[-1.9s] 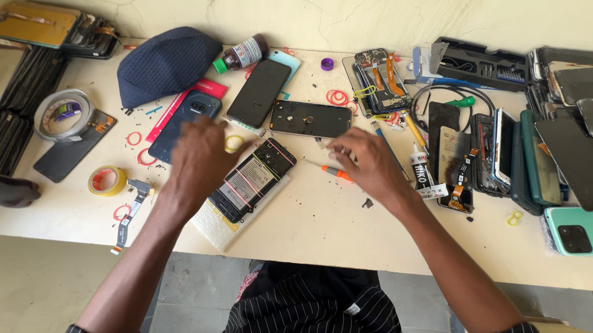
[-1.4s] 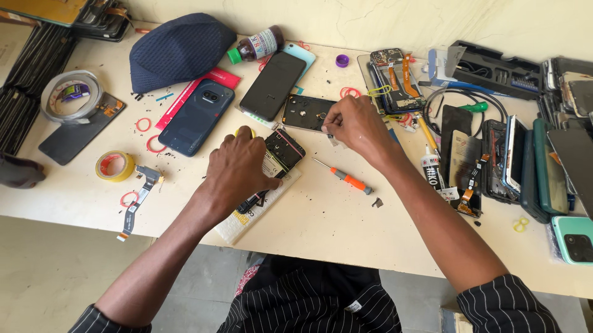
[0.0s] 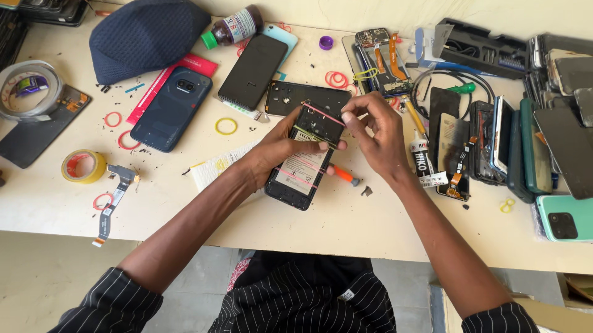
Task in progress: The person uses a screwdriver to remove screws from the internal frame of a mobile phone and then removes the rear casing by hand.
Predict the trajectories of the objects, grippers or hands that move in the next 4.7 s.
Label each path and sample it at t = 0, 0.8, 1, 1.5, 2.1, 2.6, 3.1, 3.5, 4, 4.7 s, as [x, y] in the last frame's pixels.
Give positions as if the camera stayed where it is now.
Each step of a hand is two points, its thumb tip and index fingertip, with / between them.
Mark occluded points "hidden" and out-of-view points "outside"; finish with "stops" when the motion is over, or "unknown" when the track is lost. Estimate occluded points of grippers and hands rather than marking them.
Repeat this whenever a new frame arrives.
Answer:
opened black phone with rubber bands: [306, 157] [305, 158] [303, 156] [302, 160] [291, 152] [284, 152] [284, 156] stops
orange and grey screwdriver: [339, 173] [339, 173] [339, 173] [339, 173] [339, 173] [370, 120] [333, 124] [332, 126] [333, 122] [327, 116]
left hand: [324, 151]/[326, 118] [322, 138]/[329, 109] [321, 136]/[329, 106] [321, 138]/[326, 108] [304, 118]/[310, 102] [301, 118]/[306, 108] [305, 121]/[307, 114] [305, 122]/[306, 114] [305, 124]/[307, 115] [309, 139]/[309, 113]
right hand: [346, 116]/[347, 113] [325, 121]/[326, 116] [325, 121]/[325, 113] [323, 122]/[321, 112] [337, 134]/[337, 125] [367, 128]/[362, 119] [333, 130]/[327, 121] [339, 134]/[325, 125] [336, 126]/[321, 120] [325, 105]/[324, 95]

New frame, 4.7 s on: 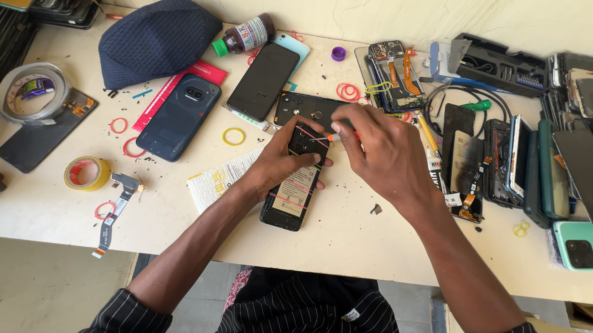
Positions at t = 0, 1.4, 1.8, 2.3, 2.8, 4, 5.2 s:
opened black phone with rubber bands: [295, 178] [295, 175] [300, 193] [301, 202] [301, 200] [299, 198] [301, 191]
orange and grey screwdriver: [341, 136] [353, 124] [353, 115] [331, 118] [321, 120] [325, 119] [346, 134]
left hand: [321, 158]/[321, 131] [314, 152]/[320, 123] [325, 137]/[343, 150] [320, 132]/[353, 176] [313, 127]/[351, 172] [307, 122]/[347, 166] [300, 119]/[342, 145]
right hand: [339, 126]/[339, 116] [359, 122]/[355, 115] [348, 124]/[347, 118] [322, 126]/[323, 116] [321, 132]/[319, 120] [327, 129]/[327, 120] [332, 150]/[336, 146]

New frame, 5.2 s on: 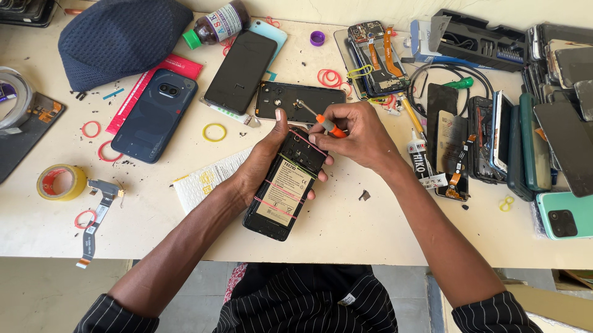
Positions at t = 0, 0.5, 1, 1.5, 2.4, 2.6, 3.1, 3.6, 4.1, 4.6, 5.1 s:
orange and grey screwdriver: [326, 123] [325, 116] [326, 115] [346, 116] [340, 121] [345, 115] [334, 118] [333, 115] [335, 121] [348, 101] [316, 111]
left hand: [277, 110]/[323, 135] [287, 117]/[324, 139] [286, 113]/[320, 134] [277, 109]/[305, 132] [280, 111]/[308, 133] [282, 112]/[309, 134] [285, 115]/[309, 132] [283, 115]/[307, 131] [283, 115]/[307, 132] [284, 118]/[312, 135] [299, 130]/[326, 155]
right hand: [314, 141]/[318, 136] [315, 138]/[317, 137] [320, 139]/[314, 132] [346, 123]/[337, 112] [351, 128]/[326, 123] [333, 127]/[329, 113] [339, 125]/[322, 95] [331, 125]/[325, 86] [329, 120]/[329, 88] [353, 101]/[343, 93] [317, 118]/[304, 114]

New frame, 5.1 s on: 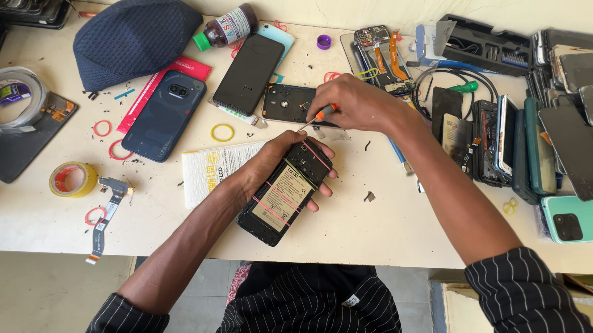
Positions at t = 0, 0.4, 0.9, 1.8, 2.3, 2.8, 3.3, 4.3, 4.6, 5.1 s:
opened black phone with rubber bands: [284, 192] [285, 190] [286, 177] stops
orange and grey screwdriver: [322, 115] [317, 112] [332, 108] [330, 130] [334, 103] [351, 116] [346, 117] [337, 118] stops
left hand: [305, 134]/[331, 159] [301, 133]/[330, 156] [277, 107]/[318, 129] [284, 110]/[315, 136] [278, 110]/[315, 125] [279, 111]/[314, 129] stops
right hand: [323, 122]/[310, 118] [320, 124]/[315, 119] [325, 118]/[330, 115] [315, 137]/[321, 130] [330, 115]/[324, 99] [358, 121]/[341, 118] [352, 123]/[336, 120] [326, 132]/[315, 111] [325, 120]/[323, 93] [333, 111]/[336, 93]

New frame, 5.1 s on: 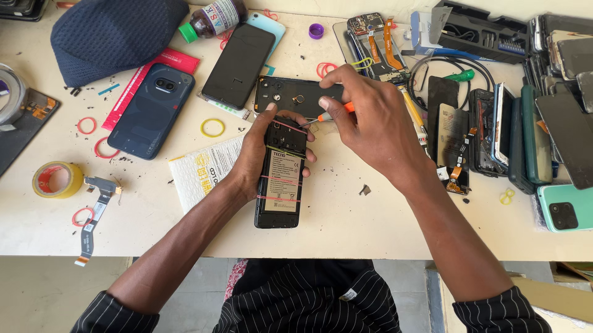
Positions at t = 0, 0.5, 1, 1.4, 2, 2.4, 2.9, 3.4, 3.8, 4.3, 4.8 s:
opened black phone with rubber bands: [281, 172] [281, 172] [279, 173] [279, 172] [284, 192] [282, 196] [282, 195] [282, 193] [284, 175] [284, 168] [285, 169]
orange and grey screwdriver: [332, 114] [330, 114] [330, 115] [345, 115] [340, 93] [309, 98] [298, 100] [296, 104] [327, 94] [329, 111] [326, 121]
white bubble-wrap pouch with yellow print: [214, 172] [214, 172] [214, 172] [214, 172] [229, 164] [229, 160] [229, 160] [229, 160] [224, 166] stops
left hand: [271, 103]/[305, 126] [270, 104]/[305, 125] [270, 103]/[305, 126] [270, 103]/[307, 124] [302, 123]/[331, 153] [307, 131]/[332, 165] [303, 129]/[330, 161] [299, 126]/[328, 155] [270, 107]/[313, 117] [255, 104]/[296, 109] [255, 105]/[296, 110]
right hand: [326, 105]/[329, 86] [319, 110]/[317, 78] [319, 109]/[322, 81] [337, 119]/[331, 112] [333, 107]/[331, 100] [304, 110]/[301, 104] [297, 116]/[302, 109] [303, 112]/[302, 105] [315, 104]/[320, 105] [309, 122]/[309, 118] [308, 125]/[307, 117]

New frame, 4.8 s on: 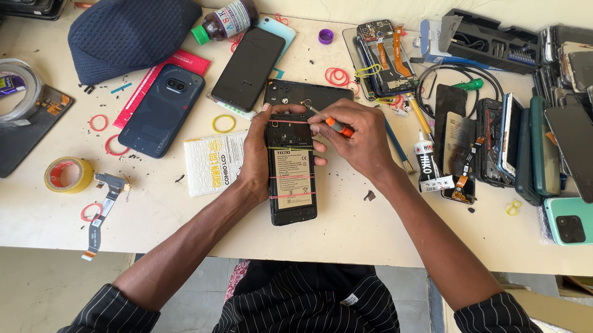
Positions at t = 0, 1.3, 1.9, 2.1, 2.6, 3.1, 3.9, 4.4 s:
opened black phone with rubber bands: [291, 170] [287, 167] [290, 171] [290, 170] [289, 170] [288, 171] [290, 189] [292, 188]
orange and grey screwdriver: [334, 124] [346, 119] [339, 116] [340, 120] [341, 119] [343, 117] [344, 89] [307, 99]
white bubble-wrap pouch with yellow print: [228, 164] [228, 164] [228, 164] [228, 164] [228, 164] [228, 164] [241, 156] [238, 155]
left hand: [265, 106]/[303, 112] [265, 100]/[301, 110] [269, 102]/[304, 115] [269, 102]/[303, 116] [269, 103]/[303, 116] [268, 102]/[303, 117] [322, 162]/[340, 163] [316, 147]/[331, 153]
right hand: [316, 128]/[314, 119] [352, 121]/[339, 117] [341, 128]/[332, 99] [335, 114]/[334, 93] [337, 110]/[341, 95] [333, 115]/[339, 87] [343, 93]/[343, 85] [301, 120]/[302, 112]

